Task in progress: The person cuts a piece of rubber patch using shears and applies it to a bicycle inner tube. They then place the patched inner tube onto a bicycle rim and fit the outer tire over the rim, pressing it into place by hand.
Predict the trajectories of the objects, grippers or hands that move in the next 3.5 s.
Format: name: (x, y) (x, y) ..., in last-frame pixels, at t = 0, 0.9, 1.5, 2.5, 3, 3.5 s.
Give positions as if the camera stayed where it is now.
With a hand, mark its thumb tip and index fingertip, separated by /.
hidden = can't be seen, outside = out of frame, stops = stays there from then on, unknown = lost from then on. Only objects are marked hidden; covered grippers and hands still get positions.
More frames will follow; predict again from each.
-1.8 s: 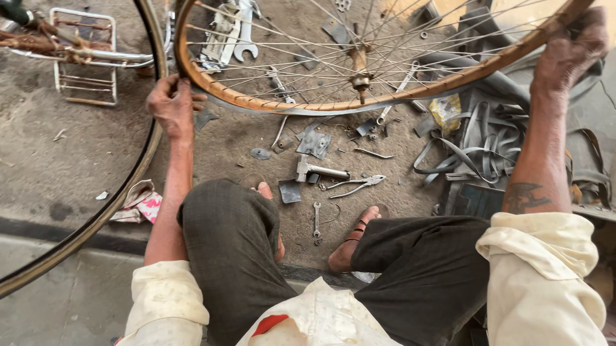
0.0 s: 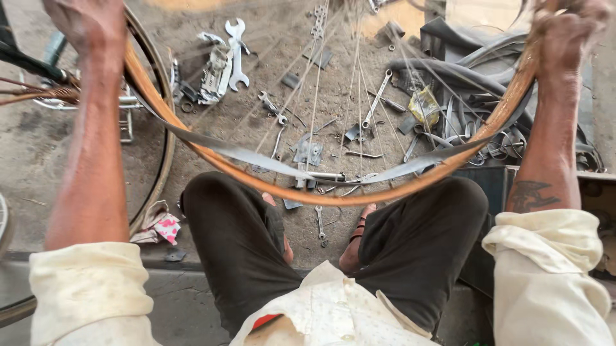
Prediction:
rusty spoked bicycle wheel: (337, 48) (325, 143) (326, 147) (318, 154) (310, 156) (299, 165)
grey rubber rim strip: (332, 181) (328, 152) (325, 150) (343, 186) (332, 200) (309, 206)
left hand: outside (196, 120)/(179, 113) (191, 142)/(186, 159) (268, 197)/(266, 189) (279, 193)/(273, 186) (213, 164)/(212, 157)
right hand: (548, 16)/(544, 8) (452, 128)/(443, 120) (483, 154)/(473, 150) (429, 198)/(429, 182) (400, 211)/(401, 200) (446, 179)/(461, 179)

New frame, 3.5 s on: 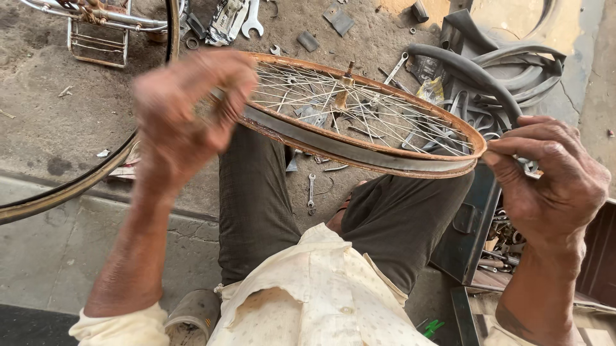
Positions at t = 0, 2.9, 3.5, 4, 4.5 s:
rusty spoked bicycle wheel: (341, 108) (408, 44) (407, 46) (400, 47) (388, 54)
grey rubber rim strip: (342, 152) (419, 54) (416, 55) (407, 56) (394, 65)
right hand: (480, 150)/(495, 151) (389, 113)/(402, 90) (385, 118)/(396, 97) (377, 142)/(375, 133) (353, 176)/(355, 175)

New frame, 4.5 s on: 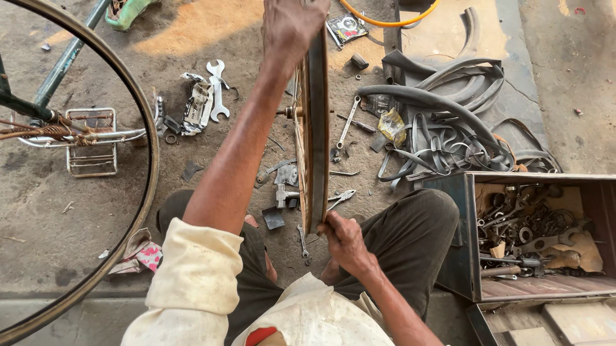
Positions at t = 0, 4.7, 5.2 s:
rusty spoked bicycle wheel: (310, 113) (319, 70) (330, 92)
grey rubber rim strip: (319, 120) (333, 65) (352, 97)
left hand: outside (318, 87)/(324, 93) (337, 75)/(348, 89)
right hand: (319, 222)/(321, 221) (358, 12)/(362, 27) (365, 95)/(371, 62)

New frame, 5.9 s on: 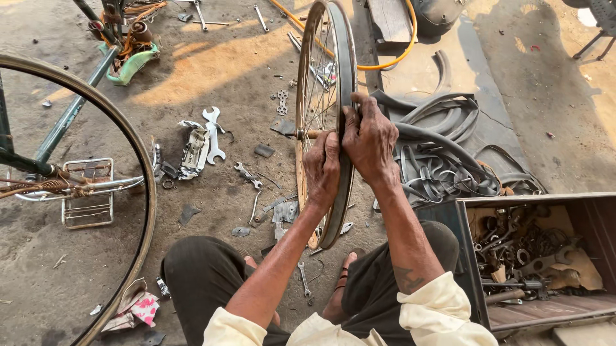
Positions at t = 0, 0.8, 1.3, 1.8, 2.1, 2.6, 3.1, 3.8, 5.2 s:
rusty spoked bicycle wheel: (325, 125) (318, 131) (311, 131) (302, 136) (306, 135) (311, 139) (310, 134) (311, 137) (320, 154)
grey rubber rim strip: (346, 106) (332, 115) (316, 110) (306, 118) (311, 118) (325, 133) (323, 140) (327, 131) (342, 155)
left hand: (332, 134)/(338, 137) (337, 144)/(328, 141) (324, 153)/(310, 147) (310, 147)/(304, 151) (319, 145)/(307, 151) (311, 136)/(310, 136) (305, 125)/(311, 117) (325, 140)/(315, 118) (346, 229)/(331, 210)
right hand: (349, 109)/(357, 94) (337, 176)/(340, 158) (313, 182)/(321, 166) (313, 181)/(316, 170) (320, 177)/(324, 157) (322, 190)/(324, 184) (326, 176)/(327, 176) (333, 177)/(340, 179) (331, 135)/(332, 106)

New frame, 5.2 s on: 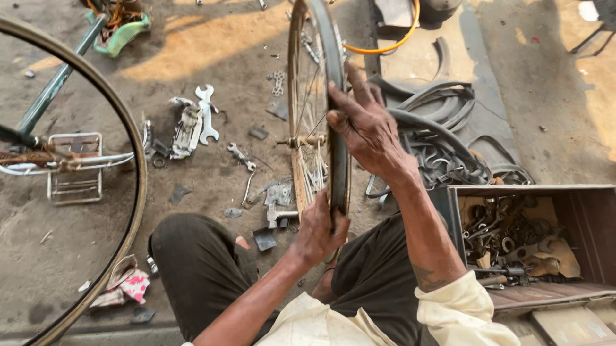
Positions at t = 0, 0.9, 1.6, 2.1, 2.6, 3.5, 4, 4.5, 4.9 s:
rusty spoked bicycle wheel: (316, 135) (244, 116) (248, 159) (274, 132) (276, 133) (272, 124) stops
grey rubber rim strip: (338, 135) (213, 147) hidden hidden hidden hidden hidden hidden hidden
black treaded bicycle tire: (141, 173) (141, 173) (141, 173) (141, 173) (141, 173) (141, 173) (141, 173) outside outside
left hand: (339, 209)/(325, 190) (210, 97)/(187, 82) (191, 213)/(191, 223) (263, 191)/(270, 199) (270, 195)/(269, 203) (205, 143)/(185, 138) outside outside outside
right hand: (328, 113)/(329, 83) (343, 166)/(335, 168) (338, 191)/(330, 198) (325, 197)/(324, 197) (315, 199)/(314, 199) (302, 201)/(302, 199) (299, 203)/(299, 202) (302, 202)/(302, 201) (294, 199)/(294, 197)

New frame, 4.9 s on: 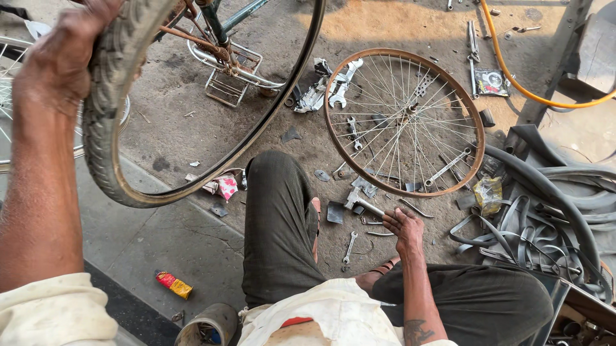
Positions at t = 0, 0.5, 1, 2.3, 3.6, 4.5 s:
black treaded bicycle tire: (197, 77) (233, 62) (359, 62) (488, 90) (463, 106) (481, 123)
left hand: outside/(129, 7) outside outside (466, 118)/(472, 138) (533, 44)/(493, 87) (461, 124)/(444, 154)
right hand: (395, 197)/(394, 196) (409, 193)/(405, 187) (421, 186)/(419, 176) (523, 124)/(534, 108) (482, 158)/(515, 107) (542, 143)/(584, 106)

